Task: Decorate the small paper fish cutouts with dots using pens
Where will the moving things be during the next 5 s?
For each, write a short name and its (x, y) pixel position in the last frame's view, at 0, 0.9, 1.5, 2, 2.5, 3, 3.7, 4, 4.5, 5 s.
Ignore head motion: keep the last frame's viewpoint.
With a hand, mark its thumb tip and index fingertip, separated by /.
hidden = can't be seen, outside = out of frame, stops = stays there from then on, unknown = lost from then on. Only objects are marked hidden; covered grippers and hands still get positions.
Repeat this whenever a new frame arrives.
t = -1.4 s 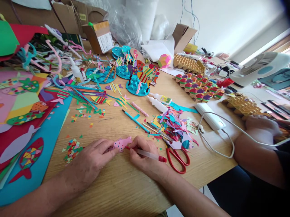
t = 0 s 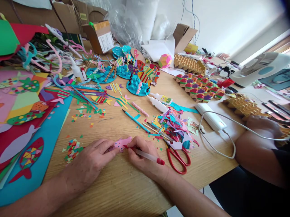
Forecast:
red pen with translucent barrel: (145, 154) (147, 152) (147, 146) (144, 147) (149, 152) (133, 107) (136, 111) (138, 113) (141, 117) (141, 117)
blue marker pen: (136, 122) (136, 122) (136, 122) (136, 122) (136, 122) (136, 122) (133, 117) (146, 129) (159, 136) (150, 138)
left hand: (109, 151)/(124, 148) (108, 150)/(121, 150) (110, 151)/(126, 146) (110, 149)/(125, 144) (110, 149)/(127, 145) (104, 148)/(127, 143) (107, 149)/(124, 147) (105, 151)/(123, 147) (102, 146)/(118, 145) (102, 146)/(118, 145)
right hand: (131, 150)/(129, 151) (133, 147)/(132, 148) (132, 145)/(130, 146) (129, 144)/(128, 145) (133, 141)/(130, 144) (141, 115)/(130, 115) (135, 117)/(134, 117) (142, 129)/(136, 116) (139, 134)/(141, 133) (130, 140)/(132, 142)

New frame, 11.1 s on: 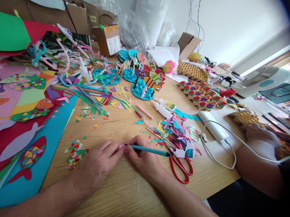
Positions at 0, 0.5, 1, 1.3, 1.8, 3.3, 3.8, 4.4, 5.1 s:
left hand: (115, 153)/(126, 148) (114, 154)/(125, 147) (113, 154)/(127, 148) (113, 155)/(128, 147) (110, 154)/(127, 150) (114, 154)/(130, 148) (113, 154)/(131, 148) (107, 152)/(124, 149) (105, 152)/(123, 150)
right hand: (128, 147)/(129, 149) (129, 146)/(129, 149) (131, 146)/(132, 149) (132, 148)/(132, 150) (133, 150)/(131, 150) stops

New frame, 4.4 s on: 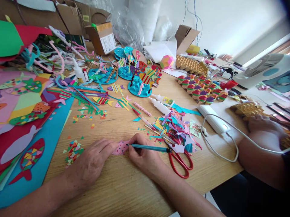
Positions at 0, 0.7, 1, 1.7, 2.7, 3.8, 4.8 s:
left hand: (103, 150)/(121, 147) (102, 151)/(120, 148) (108, 151)/(126, 146) (110, 153)/(128, 146) (113, 151)/(125, 145) stops

